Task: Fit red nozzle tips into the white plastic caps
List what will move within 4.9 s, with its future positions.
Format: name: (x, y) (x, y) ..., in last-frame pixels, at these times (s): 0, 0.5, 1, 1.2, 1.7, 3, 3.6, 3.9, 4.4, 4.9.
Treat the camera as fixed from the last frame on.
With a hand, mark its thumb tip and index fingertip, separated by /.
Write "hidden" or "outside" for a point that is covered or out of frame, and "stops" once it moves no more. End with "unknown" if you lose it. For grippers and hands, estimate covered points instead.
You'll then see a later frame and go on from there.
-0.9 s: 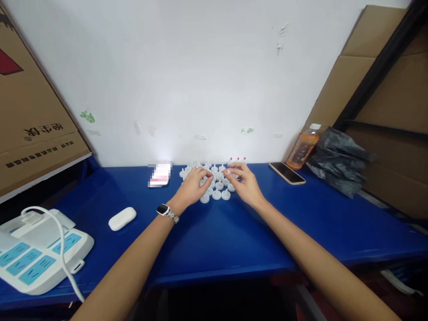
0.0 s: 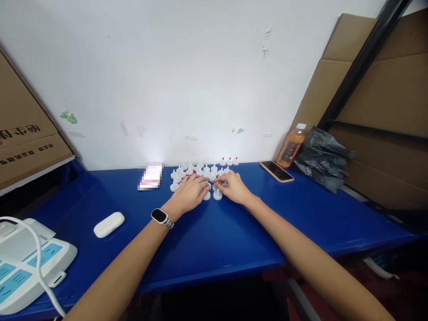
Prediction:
white plastic nozzle cap: (223, 163) (223, 163) (222, 162) (223, 162) (213, 169) hidden (213, 181) (213, 182) (210, 177) (223, 188)
left hand: (210, 188)/(212, 187) (218, 177)/(218, 180) (213, 179)/(213, 183) (213, 179)/(212, 183) (208, 175)/(208, 175) (208, 173)/(207, 183) (194, 172)/(197, 173) (191, 169)/(193, 167) (216, 184)/(216, 174) (225, 196)/(230, 185)
right hand: (216, 184)/(212, 183) (229, 164)/(229, 163) (222, 161)/(223, 161) (221, 161)/(223, 160) (218, 170)/(214, 168) (218, 172)/(216, 179) (209, 183)/(209, 183) (209, 186)/(205, 181) (214, 172)/(213, 175) (224, 166)/(221, 171)

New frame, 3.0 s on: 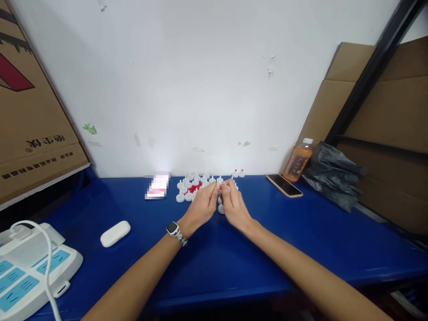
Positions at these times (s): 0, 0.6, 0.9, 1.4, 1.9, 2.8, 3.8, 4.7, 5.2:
white plastic nozzle cap: hidden (220, 194) (220, 194) (218, 190) (230, 202) (215, 191) (216, 200) hidden hidden
left hand: (215, 185)/(214, 195) (200, 183)/(203, 184) (197, 180)/(200, 178) (222, 197)/(223, 186) (231, 209)/(237, 198) (221, 194)/(220, 197) (212, 203)/(209, 205) (235, 181)/(233, 184) (230, 180)/(228, 184)
right hand: (225, 185)/(223, 191) (216, 196)/(215, 195) (216, 198)/(211, 193) (221, 184)/(220, 187) (230, 179)/(228, 183) (218, 191)/(218, 192) (219, 197)/(217, 201) (238, 173)/(239, 172) (234, 170)/(234, 171)

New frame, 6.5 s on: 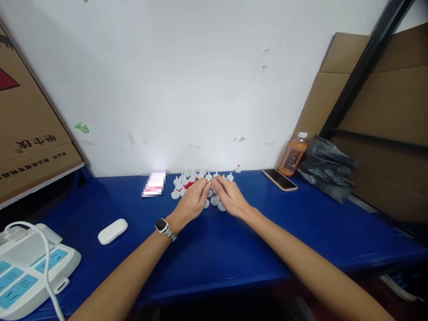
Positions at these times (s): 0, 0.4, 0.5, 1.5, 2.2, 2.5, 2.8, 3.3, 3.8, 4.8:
left hand: (210, 185)/(206, 194) (213, 188)/(212, 197) (213, 184)/(213, 195) (209, 189)/(208, 184) (209, 185)/(211, 187) (208, 184)/(210, 186) (211, 193)/(212, 194) (212, 196)/(211, 198) (217, 187)/(215, 193) (229, 171)/(229, 174)
right hand: (212, 183)/(211, 187) (213, 180)/(214, 194) (213, 181)/(214, 193) (213, 180)/(211, 179) (213, 179)/(211, 184) (216, 180)/(217, 182) (218, 184)/(215, 186) (219, 187)/(217, 192) (226, 179)/(224, 178) (235, 168)/(234, 168)

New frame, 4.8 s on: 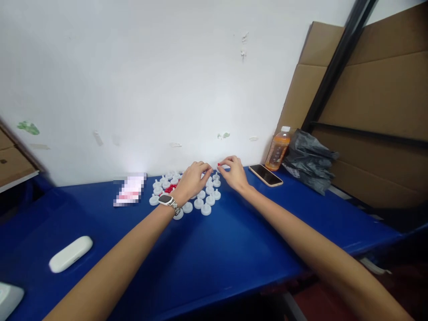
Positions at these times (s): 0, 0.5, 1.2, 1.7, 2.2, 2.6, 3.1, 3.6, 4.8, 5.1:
white plastic nozzle cap: (219, 169) (185, 189) (183, 195) (183, 193) (198, 185) (201, 183) (195, 195) (180, 197) hidden hidden
left hand: (212, 171)/(212, 174) (181, 186)/(183, 187) (179, 188)/(179, 198) (163, 176)/(164, 194) (171, 182)/(172, 180) (178, 192)/(180, 187) (190, 206)/(191, 203) (181, 208)/(181, 210) (159, 192)/(159, 196) (159, 193)/(161, 196)
right hand: (219, 167)/(218, 166) (185, 189)/(183, 185) (182, 202)/(180, 190) (183, 196)/(184, 186) (195, 188)/(196, 183) (202, 178)/(200, 180) (196, 189)/(193, 191) (189, 194)/(183, 194) (186, 188)/(185, 189) (172, 178)/(175, 178)

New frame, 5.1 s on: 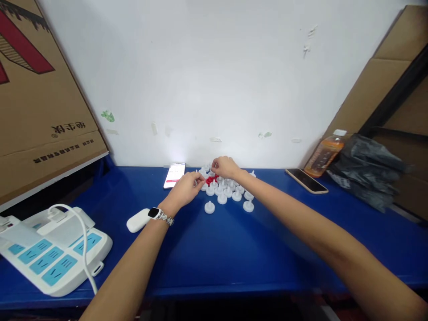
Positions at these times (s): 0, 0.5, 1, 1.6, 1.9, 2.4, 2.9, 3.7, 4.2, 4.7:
white plastic nozzle cap: (211, 172) (208, 172) (200, 175) (200, 178) (205, 178) (222, 181) (224, 181) (226, 182) stops
small red nozzle tip: hidden hidden hidden hidden (213, 173) (228, 175) (229, 174) (231, 177) hidden hidden
left hand: (205, 181)/(205, 184) (209, 177)/(206, 169) (204, 175)/(203, 177) (207, 178)/(205, 180) (211, 179)/(209, 183) (223, 183)/(220, 180) (227, 184)/(223, 167) (226, 184)/(225, 176) (227, 188)/(227, 176) (227, 188)/(227, 176)
right hand: (213, 169)/(214, 170) (211, 167)/(212, 169) (213, 174)/(214, 175) (212, 176)/(215, 179) (214, 170)/(214, 174) (225, 170)/(226, 177) (227, 170)/(227, 176) (228, 174)/(231, 183) (230, 179)/(234, 186) (229, 180)/(233, 188)

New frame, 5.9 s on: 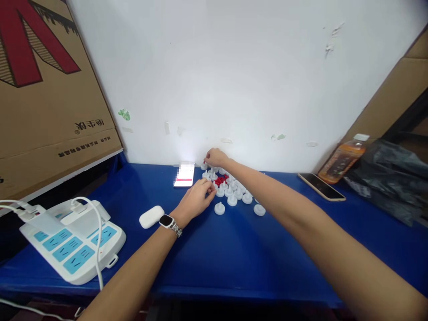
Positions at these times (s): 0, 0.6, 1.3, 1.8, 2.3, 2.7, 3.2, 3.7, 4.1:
white plastic nozzle cap: hidden (211, 183) (210, 180) (212, 181) (212, 182) (211, 182) (213, 181) (223, 183) (229, 185)
small red nozzle tip: hidden hidden hidden hidden hidden hidden (221, 172) (240, 177) (241, 178)
left hand: (216, 189)/(215, 193) (217, 185)/(216, 188) (215, 181)/(215, 181) (217, 184)/(217, 183) (217, 184)/(216, 184) (217, 184)/(216, 183) (219, 184)/(218, 184) (231, 184)/(228, 185) (236, 186)/(234, 188)
right hand: (207, 161)/(207, 160) (221, 162)/(218, 163) (222, 177)/(223, 177) (221, 181)/(221, 179) (221, 180)/(222, 179) (223, 184)/(223, 182) (223, 175)/(223, 176) (239, 179)/(237, 179) (242, 179)/(241, 181)

